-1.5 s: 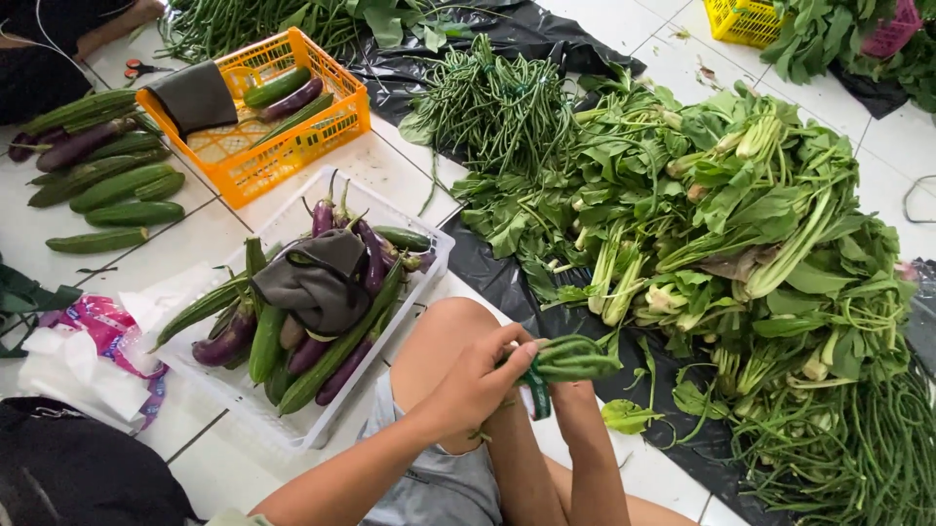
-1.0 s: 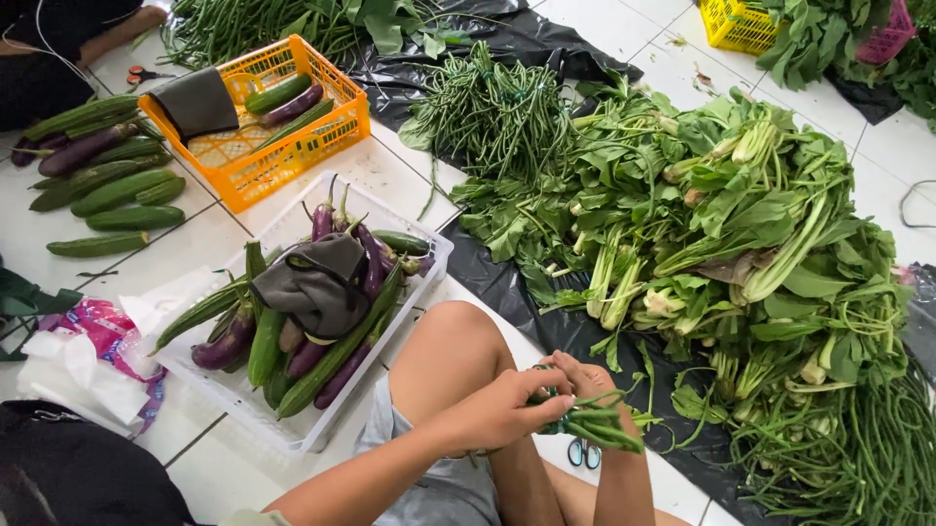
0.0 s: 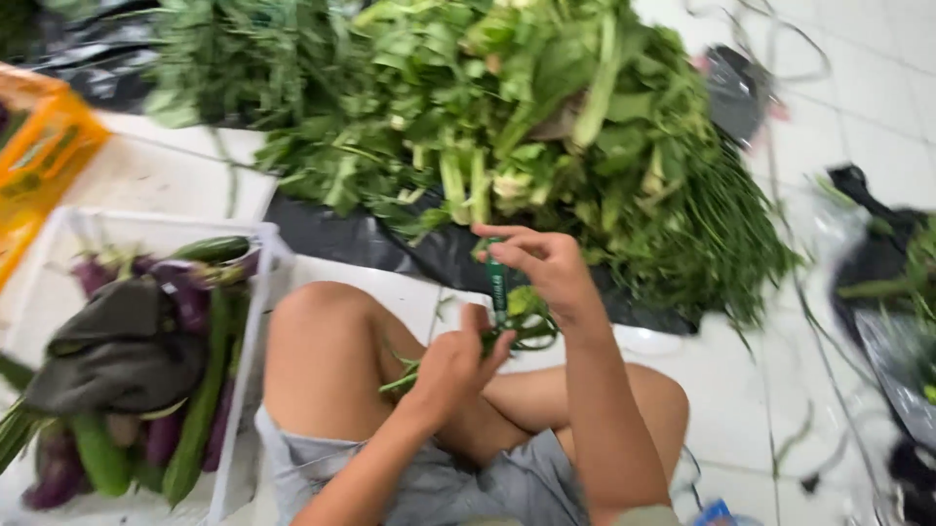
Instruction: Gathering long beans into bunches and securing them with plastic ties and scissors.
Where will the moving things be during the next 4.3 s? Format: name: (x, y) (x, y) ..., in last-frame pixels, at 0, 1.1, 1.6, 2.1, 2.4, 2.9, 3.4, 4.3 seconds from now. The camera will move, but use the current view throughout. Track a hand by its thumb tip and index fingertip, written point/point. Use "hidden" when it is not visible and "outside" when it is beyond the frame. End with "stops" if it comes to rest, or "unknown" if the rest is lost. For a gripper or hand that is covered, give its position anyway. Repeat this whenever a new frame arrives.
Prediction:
taped bunch of long beans: (483, 345) (508, 273) (507, 243) (481, 230) (470, 227) (467, 228) (477, 235) (486, 240)
roll of green printed tape: (494, 263) (567, 295) (528, 269) (504, 250) (494, 243) (495, 244) (510, 254) (520, 252)
scissors with black and teal handles: (508, 353) (508, 353) (508, 353) (488, 340) (493, 334) (501, 323) (487, 312) (488, 306)
left hand: (513, 338)/(482, 325) (517, 258)/(514, 272) (512, 229)/(503, 252) (489, 219)/(480, 237) (475, 213)/(465, 236) (474, 215)/(449, 223) (489, 224)/(461, 233) (490, 237)/(477, 259)
right hand: (489, 251)/(492, 266) (600, 279)/(573, 321) (542, 271)/(534, 266) (487, 353)/(507, 347) (498, 342)/(510, 345) (505, 321)/(507, 342) (504, 301)/(482, 330) (497, 298)/(477, 323)

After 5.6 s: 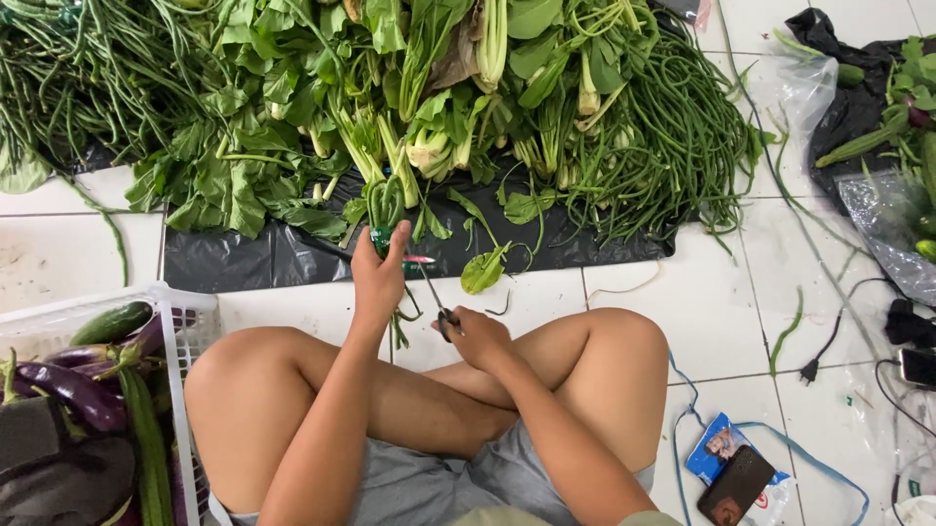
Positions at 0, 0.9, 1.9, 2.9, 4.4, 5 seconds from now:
taped bunch of long beans: (385, 234) (362, 262) (111, 131) hidden hidden hidden
roll of green printed tape: (415, 262) hidden (408, 324) stops
scissors with black and teal handles: (445, 313) (465, 324) stops
folded bunch of long beans: hidden hidden hidden hidden (573, 215) (530, 236)
left hand: (411, 221)/(376, 227) (373, 247)/(378, 268) (234, 276)/(186, 276) (382, 246)/(383, 239) (557, 158)/(570, 154) (507, 234)/(502, 206)
right hand: (444, 326)/(452, 330) (449, 257)/(412, 258) (162, 193)/(181, 211) (357, 255)/(346, 245) (571, 216)/(578, 214) (552, 243)/(550, 234)

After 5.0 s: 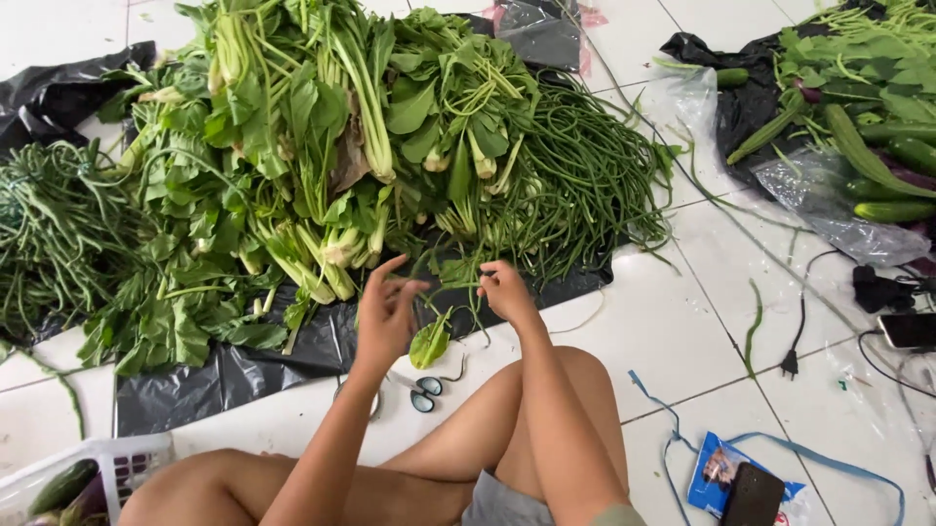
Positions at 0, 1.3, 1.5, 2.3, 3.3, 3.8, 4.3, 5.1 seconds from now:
folded bunch of long beans: (450, 278) (368, 310) (360, 312) (331, 339) (335, 327) (307, 336) (325, 332) (314, 340)
left hand: (409, 284)/(403, 259) (350, 321)/(366, 328) (339, 322)/(352, 326) (304, 336)/(314, 313) (301, 329)/(311, 316) (318, 331)/(327, 321) (321, 332)/(331, 320) (298, 328)/(309, 312)
right hand: (484, 278)/(484, 270) (403, 332)/(411, 287) (403, 324)/(404, 280) (382, 363)/(371, 359) (416, 310)/(406, 290) (380, 340)/(378, 342) (345, 385)/(350, 374) (352, 342)/(347, 350)

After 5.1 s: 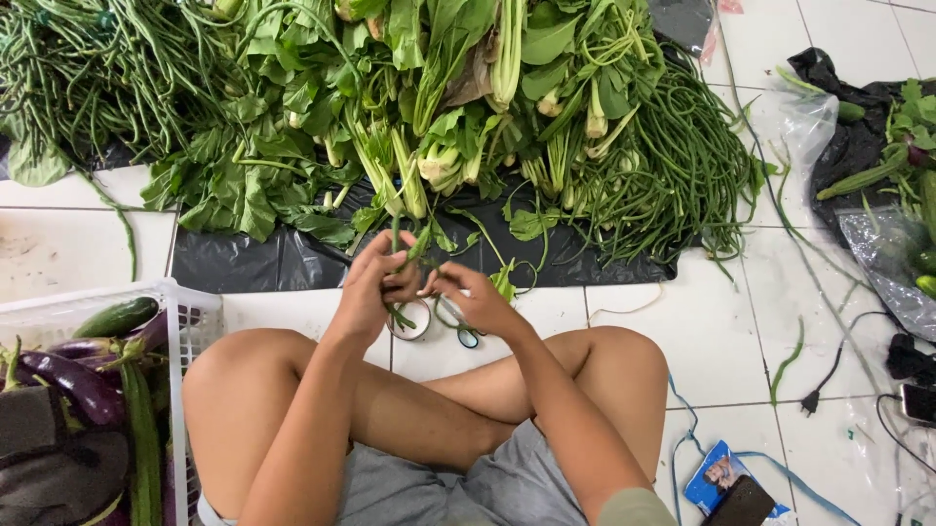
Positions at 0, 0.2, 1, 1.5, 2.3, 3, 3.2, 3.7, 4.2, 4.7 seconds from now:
folded bunch of long beans: (407, 272) (408, 261) (462, 277) (453, 274) (461, 272) (460, 284) (459, 281) (429, 255) (419, 260) (451, 254)
left hand: (403, 256)/(415, 243) (395, 258)/(405, 245) (444, 292)/(464, 277) (454, 291)/(474, 294) (434, 267)/(454, 277) (460, 281)/(461, 307) (462, 278)/(464, 310) (401, 242)/(420, 269) (426, 235)/(431, 253) (474, 262)/(451, 265)
right hand: (436, 283)/(428, 290) (478, 248)/(467, 256) (508, 252)/(483, 234) (484, 265)/(474, 270) (476, 272)/(481, 230) (473, 284)/(448, 237) (467, 284)/(447, 230) (464, 268)/(467, 285) (449, 261)/(428, 263) (451, 270)/(471, 256)

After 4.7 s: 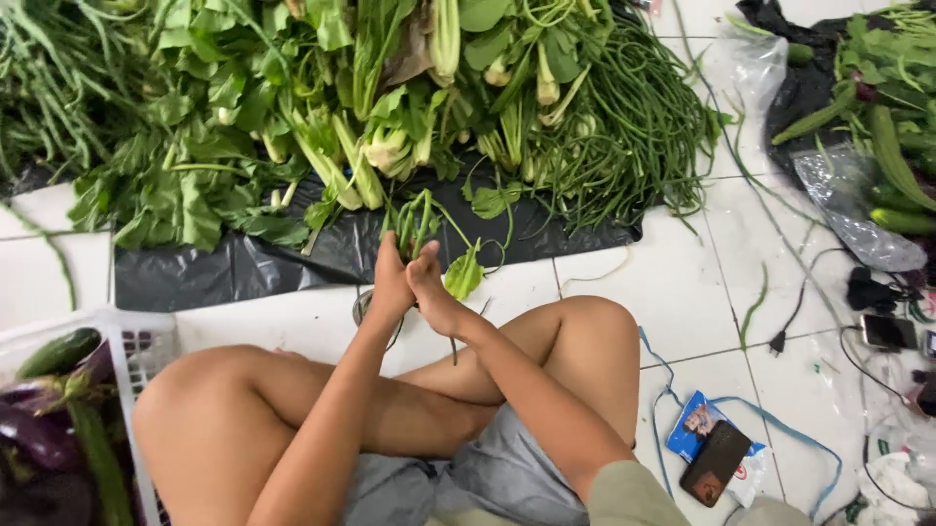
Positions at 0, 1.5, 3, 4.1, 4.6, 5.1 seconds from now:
folded bunch of long beans: (411, 241) (361, 220) (414, 241) (417, 240) (414, 243) (426, 236)
left hand: (435, 247)/(413, 252) (383, 202)/(382, 223) (429, 237)/(430, 248) (438, 229)/(432, 251) (431, 234)/(429, 241) (444, 234)/(448, 240)
right hand: (412, 257)/(433, 241) (503, 205)/(487, 192) (510, 223)/(509, 216) (487, 229)/(487, 220) (431, 277)/(432, 277) (546, 199)/(544, 196)

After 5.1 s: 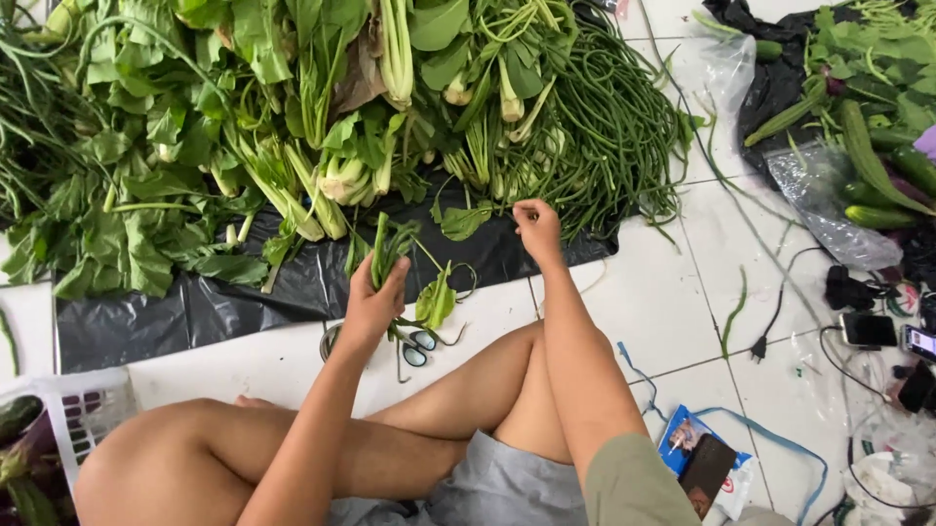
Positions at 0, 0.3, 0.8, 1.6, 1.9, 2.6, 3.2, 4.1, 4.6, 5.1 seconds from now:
folded bunch of long beans: (385, 263) (394, 257) (401, 260) (295, 250) (337, 279) (372, 284) (383, 273) (402, 285) (399, 280) (409, 269)
left hand: (404, 260)/(409, 266) (416, 258)/(409, 277) (421, 261)/(415, 278) (356, 250)/(316, 223) (283, 245)/(375, 266) (390, 282)/(367, 307) (392, 278)/(379, 293) (435, 306)/(420, 291) (399, 289)/(416, 289) (407, 297)/(402, 278)
right hand: (516, 209)/(515, 206) (509, 206)/(516, 211) (504, 212)/(515, 208) (476, 321)/(439, 299) (488, 307)/(453, 287) (419, 291)/(432, 231) (423, 276)/(413, 270) (440, 243)/(404, 222) (369, 300)/(379, 266) (382, 266)/(394, 258)

